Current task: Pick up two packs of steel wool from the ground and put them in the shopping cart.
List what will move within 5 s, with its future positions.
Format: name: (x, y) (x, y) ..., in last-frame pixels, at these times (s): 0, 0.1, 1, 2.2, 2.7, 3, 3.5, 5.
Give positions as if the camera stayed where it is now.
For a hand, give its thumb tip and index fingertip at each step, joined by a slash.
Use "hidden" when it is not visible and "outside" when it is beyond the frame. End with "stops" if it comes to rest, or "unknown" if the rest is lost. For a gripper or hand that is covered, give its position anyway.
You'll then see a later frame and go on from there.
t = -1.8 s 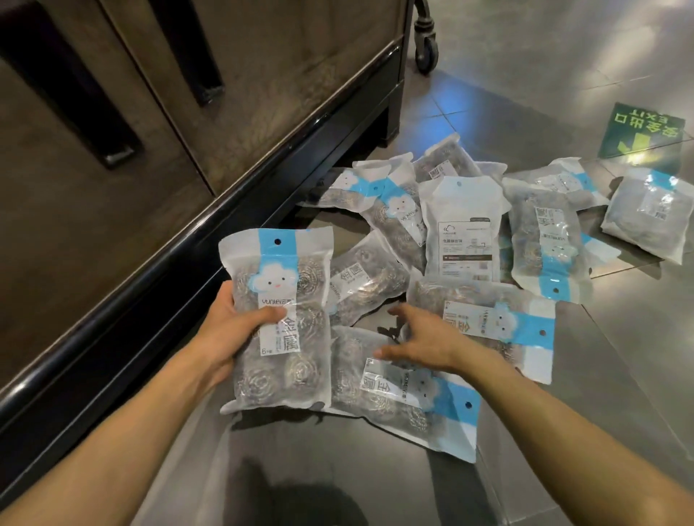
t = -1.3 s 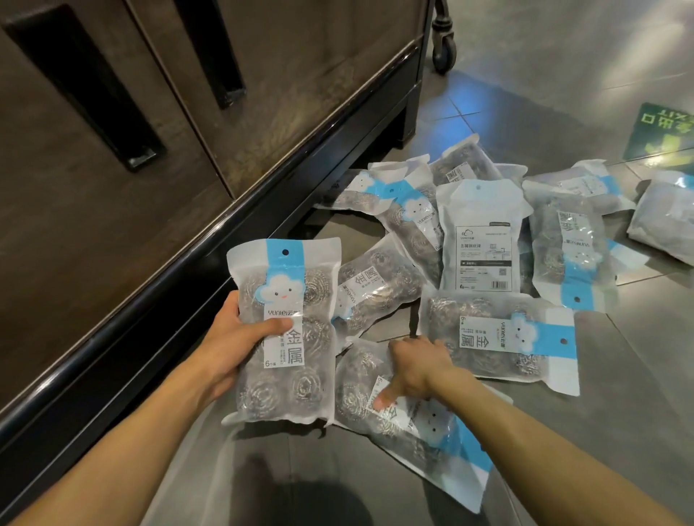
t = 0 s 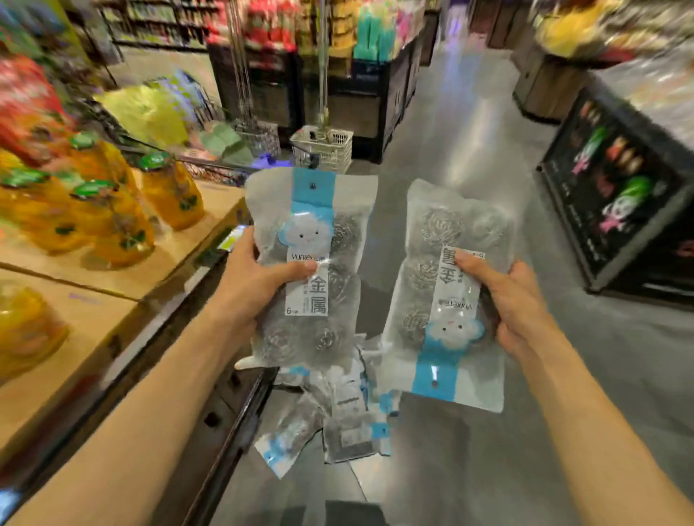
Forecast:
steel wool pack with blue stripe: (308, 269) (305, 242) (524, 128) hidden hidden hidden hidden hidden
steel wool pack with blue stripe: (450, 295) (473, 275) outside hidden hidden hidden hidden hidden
left hand: (317, 271)/(293, 234) (314, 246)/(289, 204) (552, 111)/(528, 63) unknown
right hand: (454, 257)/(469, 252) (471, 230)/(487, 221) outside unknown

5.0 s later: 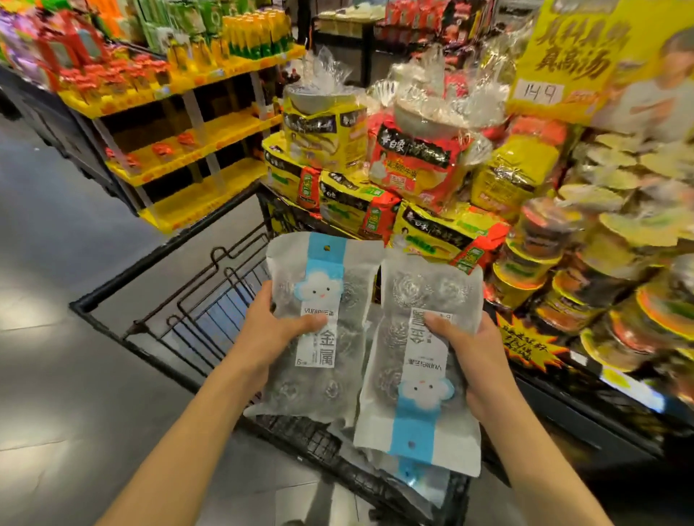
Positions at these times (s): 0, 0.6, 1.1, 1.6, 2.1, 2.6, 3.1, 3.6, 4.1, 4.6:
steel wool pack with blue stripe: (318, 329) (370, 336) (369, 354) (377, 370) (386, 387) (393, 401) (393, 401) (393, 401) hidden hidden
steel wool pack with blue stripe: (423, 363) (441, 392) (427, 421) (427, 430) (432, 435) (432, 435) (432, 435) (432, 435) hidden hidden
left hand: (327, 324)/(305, 283) (378, 336)/(368, 304) (374, 357)/(368, 331) (386, 372)/(379, 347) (401, 389)/(384, 345) (396, 381)/(383, 334) (423, 317)/(437, 255) outside unknown
right hand: (423, 316)/(439, 301) (449, 359)/(474, 364) (431, 389)/(467, 392) (438, 417)/(465, 388) (440, 390)/(474, 374) (436, 384)/(475, 364) (470, 358)/(552, 344) outside unknown

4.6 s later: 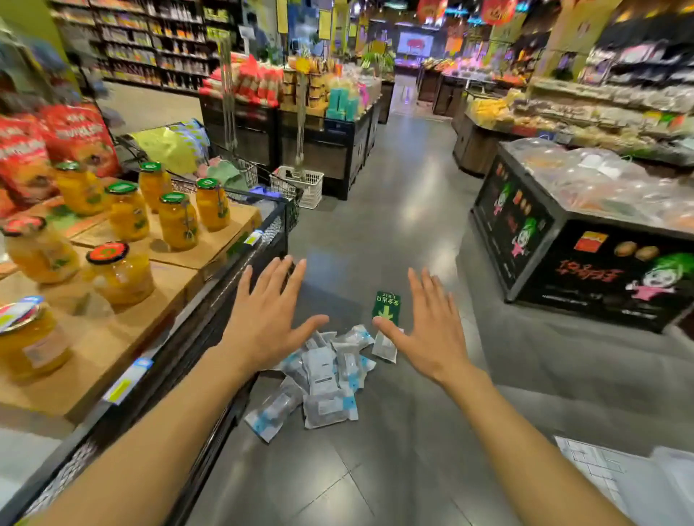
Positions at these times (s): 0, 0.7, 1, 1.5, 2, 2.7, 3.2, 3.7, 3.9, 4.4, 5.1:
steel wool pack with blue stripe: (274, 409) (274, 409) (274, 409) (274, 409) (274, 409) (274, 409) (282, 413) (287, 381) (295, 358) (325, 248) (362, 157)
steel wool pack with blue stripe: (330, 408) (330, 408) (330, 408) (330, 408) (330, 408) (330, 416) (322, 402) (323, 376) (329, 357) (375, 255) (433, 175)
left hand: (325, 312)/(300, 259) (332, 245)/(315, 225) (333, 253)/(318, 237) (316, 338)/(306, 322) (307, 373)/(298, 355) (292, 388)/(273, 373) (294, 403)/(282, 402) (290, 374)/(286, 368) (298, 350)/(295, 344) (332, 240)/(327, 233) (371, 150)/(367, 140)
right hand: (377, 315)/(414, 265) (376, 244)/(396, 224) (365, 250)/(379, 234) (329, 337)/(339, 321) (320, 384)/(324, 364) (323, 417)/(325, 403) (320, 396)/(320, 394) (323, 369)/(322, 369) (331, 350)/(330, 350) (375, 246)/(375, 246) (434, 159)/(438, 156)

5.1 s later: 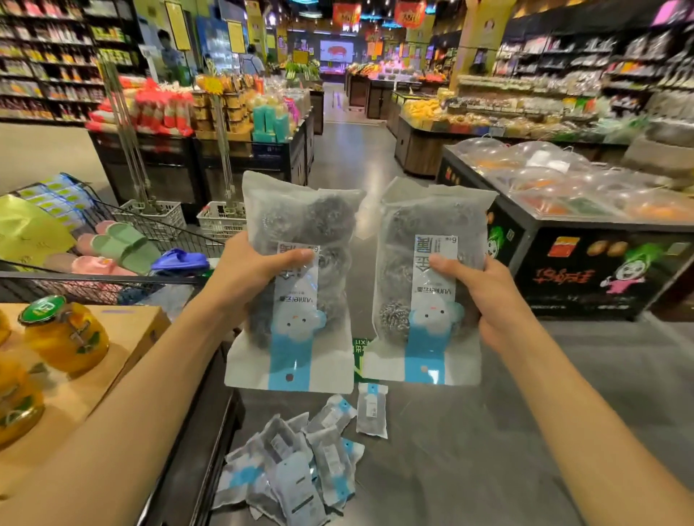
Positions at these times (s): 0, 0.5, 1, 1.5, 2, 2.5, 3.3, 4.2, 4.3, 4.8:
steel wool pack with blue stripe: (296, 284) (412, 252) (595, 261) outside outside hidden hidden hidden hidden hidden
steel wool pack with blue stripe: (430, 282) (524, 277) outside outside outside hidden hidden hidden hidden hidden
left hand: (312, 258)/(301, 236) (422, 234)/(412, 219) (623, 245)/(604, 232) outside outside unknown
right hand: (430, 260)/(434, 248) (527, 256)/(535, 246) outside outside unknown

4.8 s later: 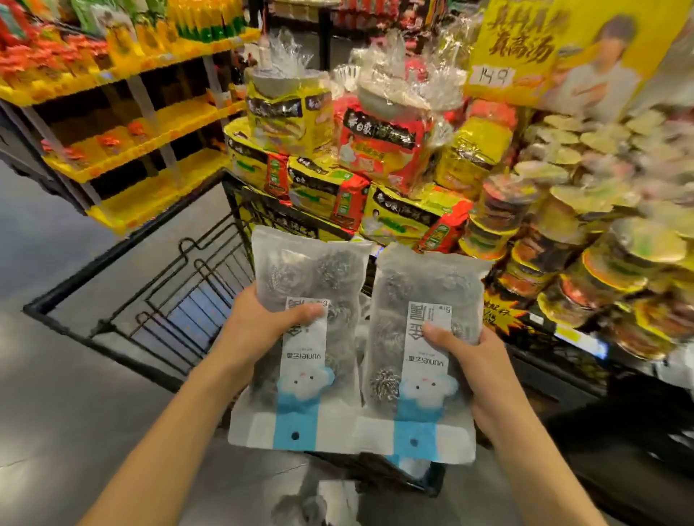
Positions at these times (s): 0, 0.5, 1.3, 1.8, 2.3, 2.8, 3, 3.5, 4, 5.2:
steel wool pack with blue stripe: (304, 342) (351, 350) (353, 367) (361, 370) (356, 354) hidden hidden hidden hidden hidden
steel wool pack with blue stripe: (423, 352) (424, 371) (413, 389) (419, 395) (419, 395) (419, 395) hidden hidden hidden hidden
left hand: (327, 312)/(308, 287) (369, 335)/(365, 318) (376, 352)/(367, 335) (379, 353)/(366, 312) (413, 306)/(421, 266) outside outside unknown
right hand: (423, 330)/(426, 315) (430, 365)/(444, 359) (423, 386)/(448, 373) (413, 365)/(448, 350) (457, 343)/(518, 328) outside outside unknown

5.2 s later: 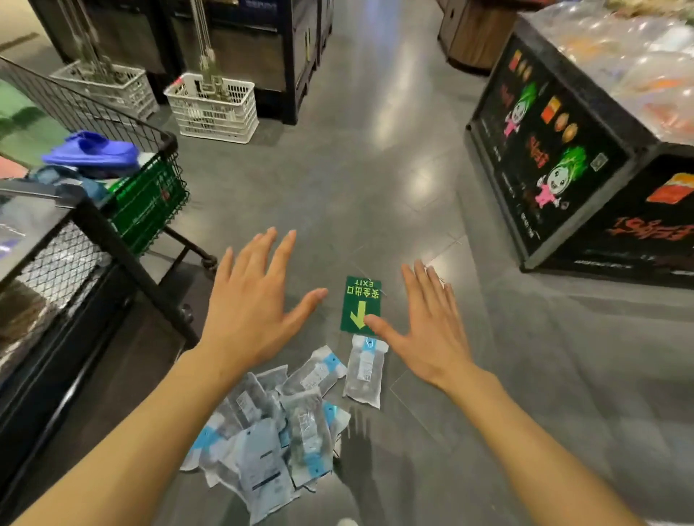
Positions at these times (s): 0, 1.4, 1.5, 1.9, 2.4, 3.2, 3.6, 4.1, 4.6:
steel wool pack with white back label: (261, 469) (261, 469) (261, 469) (261, 469) (269, 485) (277, 404) (281, 337) (179, 91) hidden
steel wool pack with blue stripe: (308, 436) (309, 437) (307, 438) (297, 444) (307, 437) (334, 402) (397, 363) outside hidden
left hand: (321, 287)/(285, 238) (258, 423)/(238, 399) (253, 428)/(232, 406) (247, 456)/(226, 452) (274, 482)/(265, 478) (280, 409)/(276, 394) (281, 351)/(282, 321) (199, 104)/(241, 17) unknown
right hand: (370, 314)/(407, 255) (309, 416)/(320, 411) (305, 420)/(310, 419) (295, 424)/(296, 424) (309, 420)/(306, 417) (338, 392)/(339, 377) (413, 343)/(404, 330) unknown

